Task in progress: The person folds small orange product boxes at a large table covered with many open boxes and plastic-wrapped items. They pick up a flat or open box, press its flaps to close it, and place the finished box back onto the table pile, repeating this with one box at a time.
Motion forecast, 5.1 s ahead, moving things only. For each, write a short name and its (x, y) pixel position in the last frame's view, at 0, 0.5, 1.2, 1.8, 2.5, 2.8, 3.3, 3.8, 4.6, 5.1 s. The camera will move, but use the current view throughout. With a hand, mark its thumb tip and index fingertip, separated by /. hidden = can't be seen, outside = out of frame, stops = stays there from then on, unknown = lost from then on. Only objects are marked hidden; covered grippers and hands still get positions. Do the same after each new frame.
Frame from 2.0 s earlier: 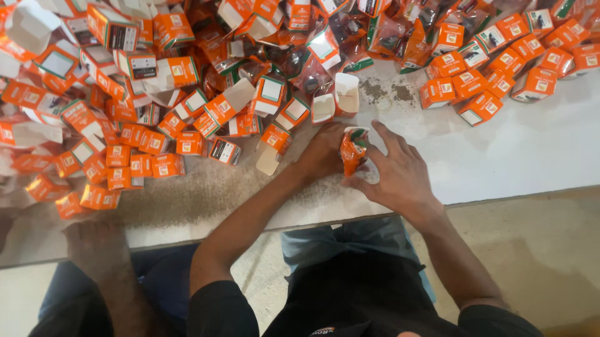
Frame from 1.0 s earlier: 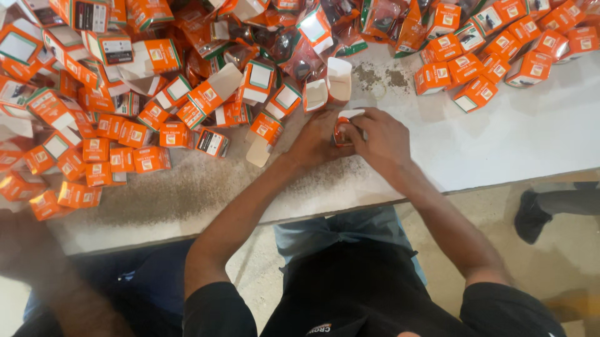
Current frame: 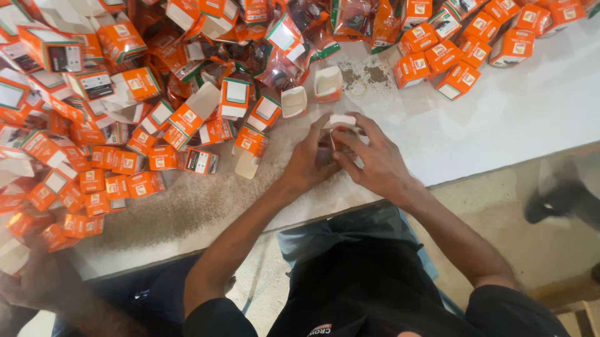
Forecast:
small orange product box: (337, 139) (341, 141) (339, 138) (343, 144) (343, 146) (354, 142) (438, 98) stops
small orange product box: (327, 84) (327, 84) (327, 84) (327, 84) (327, 84) (327, 84) (325, 81) (322, 131) stops
left hand: (345, 164)/(329, 114) (344, 161)/(333, 124) (336, 159)/(337, 132) (335, 156)/(336, 144) (338, 170)/(338, 154) (333, 163)/(345, 148) (330, 140)/(296, 99) (338, 153)/(323, 117) (337, 158)/(329, 121) (340, 159)/(332, 122)
right hand: (338, 159)/(340, 134) (330, 176)/(338, 140) (344, 163)/(345, 135) (353, 154)/(360, 150) (352, 161)/(349, 150) (358, 154)/(355, 143) (323, 99)/(330, 96) (325, 49)/(325, 33) (336, 167)/(342, 125) (340, 150)/(340, 135)

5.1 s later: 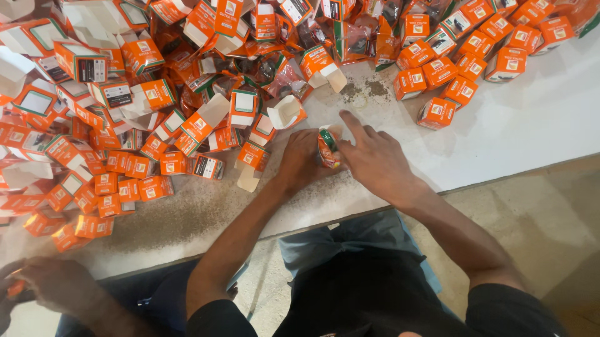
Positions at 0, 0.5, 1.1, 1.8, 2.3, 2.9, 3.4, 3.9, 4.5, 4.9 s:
small orange product box: (329, 148) (325, 140) (324, 145) (329, 146) (324, 136) (327, 135) (334, 137) stops
left hand: (343, 170)/(336, 134) (336, 168)/(326, 137) (337, 166)/(326, 134) (334, 166)/(319, 131) (330, 156)/(305, 134) (329, 155)/(327, 135) (325, 153)/(325, 148) (327, 155)/(326, 147) (327, 152)/(328, 142) (327, 160)/(331, 148)
right hand: (343, 161)/(343, 146) (341, 167)/(329, 141) (328, 173)/(329, 146) (325, 182)/(328, 143) (335, 159)/(335, 128) (337, 153)/(334, 140) (341, 149)/(340, 130) (342, 153)/(334, 134) (338, 150)/(335, 140) (341, 159)/(334, 149)

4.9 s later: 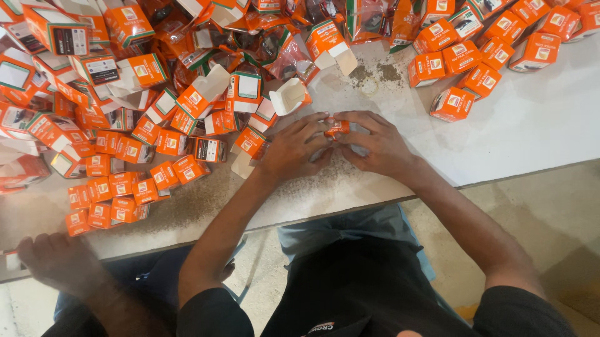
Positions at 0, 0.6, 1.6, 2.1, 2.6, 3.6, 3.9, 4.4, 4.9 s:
small orange product box: (337, 128) (401, 56) stops
small orange product box: (290, 97) (303, 94) (340, 124) (343, 129) (342, 123) (339, 124) (342, 117) (341, 117) (342, 127)
orange plastic-wrapped item: hidden hidden (365, 138) (345, 129) (343, 129) (338, 127) (341, 122) (339, 122) hidden
left hand: (328, 151)/(333, 139) (301, 115)/(310, 106) (346, 141)/(338, 97) (352, 150)/(347, 106) (352, 148)/(343, 103) (344, 138)/(324, 105) (341, 137)/(332, 104) (341, 139)/(340, 119) (338, 148)/(341, 134)
right hand: (343, 150)/(336, 139) (341, 92)/(334, 67) (378, 148)/(374, 117) (358, 137)/(359, 130) (356, 142)/(354, 124) (337, 155)/(343, 115) (351, 142)/(354, 111) (347, 142)/(346, 117) (354, 150)/(353, 135)

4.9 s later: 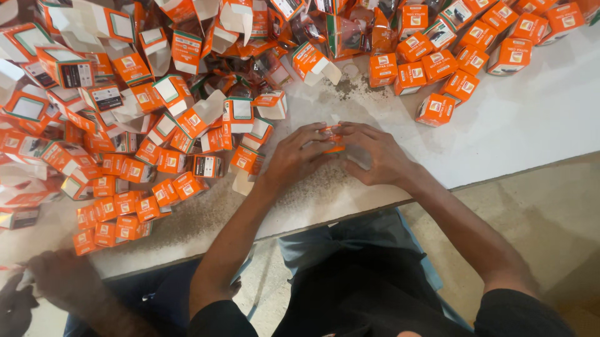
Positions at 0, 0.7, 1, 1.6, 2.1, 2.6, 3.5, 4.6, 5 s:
small orange product box: (333, 139) (332, 140) (333, 138) hidden hidden (390, 92) stops
small orange product box: (270, 105) (270, 105) (270, 105) (282, 102) (329, 141) (335, 143) (327, 146) (332, 139) (330, 144)
orange plastic-wrapped item: (346, 36) (346, 36) (346, 36) (346, 36) (360, 71) (337, 154) (331, 150) hidden hidden
left hand: (331, 159)/(333, 145) (330, 167)/(324, 157) (330, 155)/(325, 154) (294, 109)/(289, 108) (339, 159)/(329, 116) (341, 169)/(332, 119) (336, 165)/(328, 121) (334, 159)/(332, 139) (329, 161)/(330, 146)
right hand: (346, 160)/(344, 146) (343, 154)/(336, 144) (340, 164)/(336, 152) (356, 87)/(354, 61) (367, 73)/(378, 45) (340, 185)/(341, 147) (325, 174)/(329, 146) (343, 159)/(338, 139) (345, 161)/(344, 147)

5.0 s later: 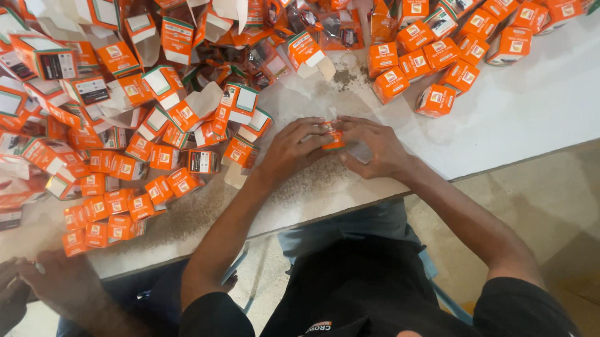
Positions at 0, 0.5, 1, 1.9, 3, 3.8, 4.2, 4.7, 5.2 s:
small orange product box: (307, 53) (307, 53) (307, 53) (344, 137) (339, 119) (347, 119) (339, 119) (332, 112) (330, 99)
orange plastic-wrapped item: hidden hidden hidden hidden (352, 126) (349, 118) (335, 123) (330, 116) hidden
left hand: (328, 154)/(329, 139) (326, 150)/(328, 139) (326, 154)/(327, 145) (348, 147)/(343, 120) (340, 144)/(334, 98) (347, 142)/(341, 103) (343, 138)/(334, 101) (340, 128)/(320, 103) (324, 121)/(326, 97)
right hand: (344, 154)/(344, 139) (341, 142)/(338, 134) (340, 155)/(336, 143) outside (368, 126)/(370, 115) (346, 135)/(344, 125) (340, 131)/(338, 113) (342, 133)/(352, 102) (338, 125)/(328, 105)

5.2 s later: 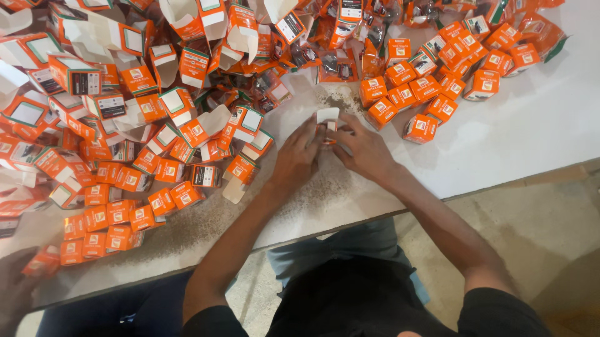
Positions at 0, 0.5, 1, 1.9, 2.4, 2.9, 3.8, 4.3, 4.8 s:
small orange product box: (327, 126) (319, 126) (319, 127) (322, 130) (318, 131) (350, 87) stops
small orange product box: hidden hidden hidden hidden hidden hidden (276, 117) (295, 126) (311, 134)
orange plastic-wrapped item: hidden hidden hidden hidden hidden hidden (300, 141) (347, 234) (315, 126)
left hand: (321, 146)/(323, 124) (316, 140)/(312, 131) (316, 141)/(314, 131) (316, 136)/(312, 125) (316, 151)/(315, 141) (262, 133)/(246, 95) (292, 118)/(256, 91) (331, 153)/(314, 114) (327, 154)/(304, 103)
right hand: (334, 150)/(325, 132) (329, 135)/(336, 132) (330, 135)/(322, 125) (324, 141)/(319, 121) (333, 141)/(325, 133) (346, 109)/(340, 98) (298, 142)/(293, 116) (342, 228)/(326, 218) (319, 132)/(322, 120)

